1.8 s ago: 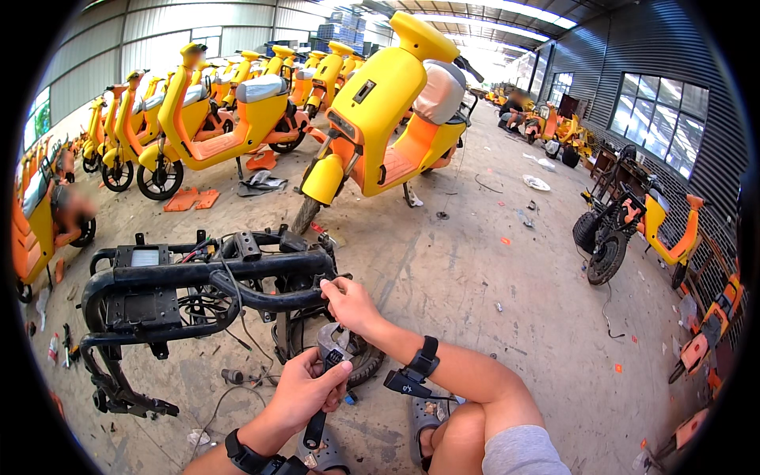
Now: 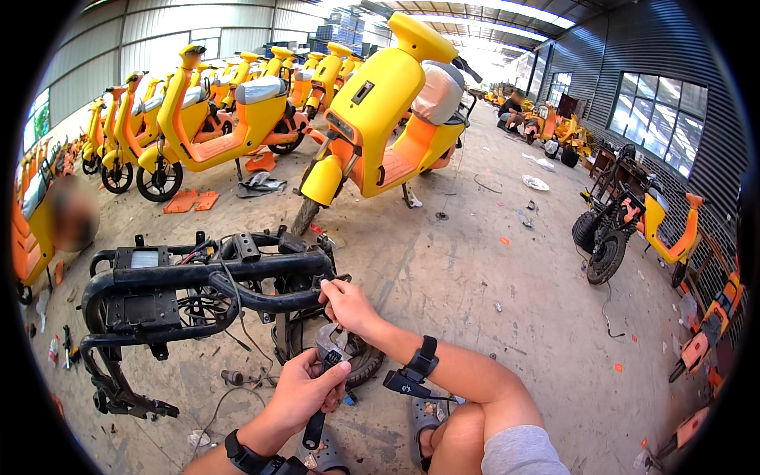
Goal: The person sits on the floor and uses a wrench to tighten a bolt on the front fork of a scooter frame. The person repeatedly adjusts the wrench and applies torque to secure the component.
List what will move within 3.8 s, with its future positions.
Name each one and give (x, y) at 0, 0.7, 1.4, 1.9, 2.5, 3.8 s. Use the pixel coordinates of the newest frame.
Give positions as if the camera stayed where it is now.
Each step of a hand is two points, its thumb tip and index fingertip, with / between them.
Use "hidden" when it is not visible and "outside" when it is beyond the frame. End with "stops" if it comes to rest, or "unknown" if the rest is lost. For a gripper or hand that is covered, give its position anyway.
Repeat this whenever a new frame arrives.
adjustable wrench with black handle: hidden hidden (320, 379) (318, 387) (317, 395) (316, 395)
right hand: (324, 280)/(324, 301) (322, 281)/(325, 299) (336, 321)/(333, 343) (329, 362)/(325, 375) (339, 405)/(344, 404) (376, 394)/(378, 389)

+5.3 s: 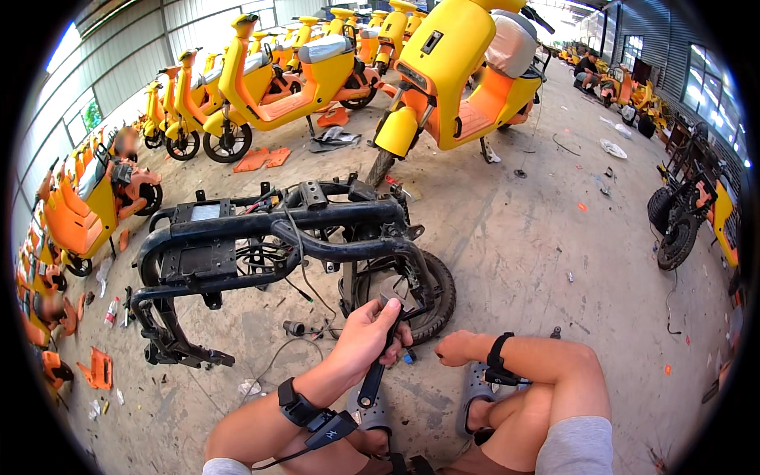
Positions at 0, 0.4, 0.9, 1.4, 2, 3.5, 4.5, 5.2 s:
adjustable wrench with black handle: (384, 350) (379, 344) (377, 338) (375, 338) (377, 338) (409, 297) (404, 286) (416, 293)
left hand: (397, 302)/(399, 316) (389, 294)/(391, 307) (384, 295)/(386, 303) (383, 296)/(382, 303) (385, 299)/(384, 303) (401, 278)/(407, 273) (397, 263)/(410, 275) (405, 271)/(411, 282)
right hand: (445, 360)/(447, 356) (449, 361)/(451, 358) (447, 365)/(449, 361) (444, 366)/(446, 361) (445, 365)/(446, 361) (426, 296)/(418, 300) (424, 295)/(422, 278) (432, 299)/(424, 288)

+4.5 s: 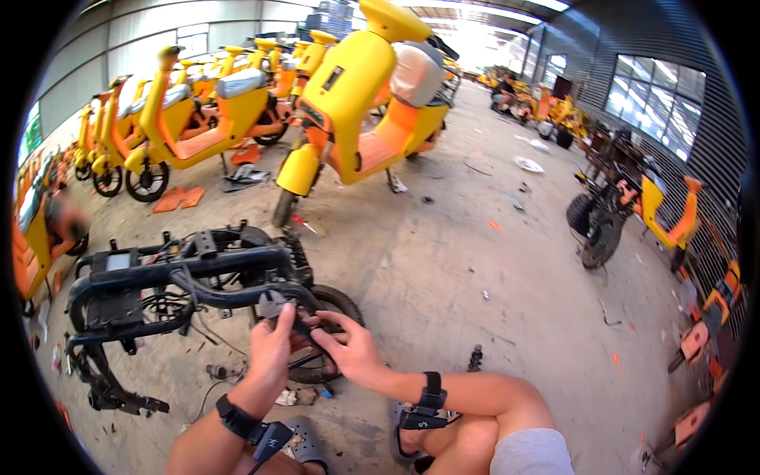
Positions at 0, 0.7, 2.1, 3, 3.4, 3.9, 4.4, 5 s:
adjustable wrench with black handle: (299, 327) (312, 332) (313, 323) (325, 305) stops
left hand: (288, 306)/(304, 315) (298, 312)/(307, 322) (305, 303)/(313, 309) (309, 289)/(323, 294) stops
right hand: (317, 334)/(318, 317) (326, 338)/(321, 327) (349, 342)/(345, 332) (365, 323)/(363, 316) (364, 321)/(362, 315) stops

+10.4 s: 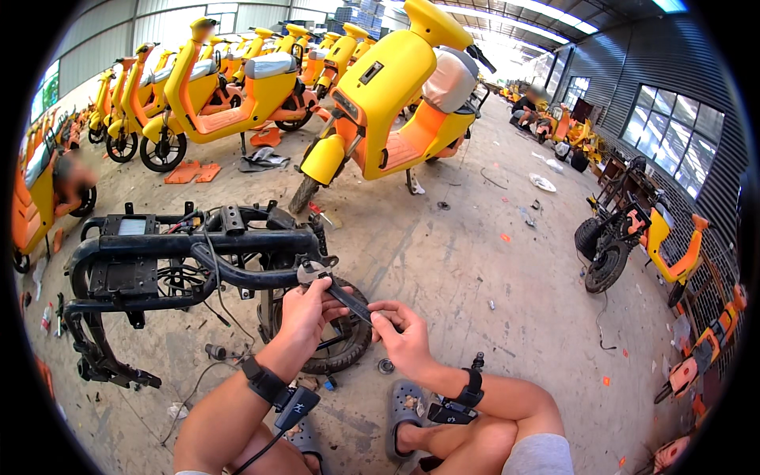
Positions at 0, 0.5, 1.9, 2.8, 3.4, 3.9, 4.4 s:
adjustable wrench with black handle: (337, 293) (336, 293) (336, 293) (338, 302) (324, 305) (309, 328) (304, 331)
left hand: (326, 279)/(333, 285) (324, 274)/(332, 283) (323, 275)/(332, 283) (325, 276)/(331, 285) (311, 276)/(332, 295) (294, 286)/(315, 306) (294, 291)/(312, 309)
right hand: (375, 315)/(370, 308) (375, 316)/(371, 309) (373, 316)/(369, 309) (360, 333)/(360, 314) (347, 332)/(344, 316) (322, 271)/(332, 255) (306, 261)/(324, 264)

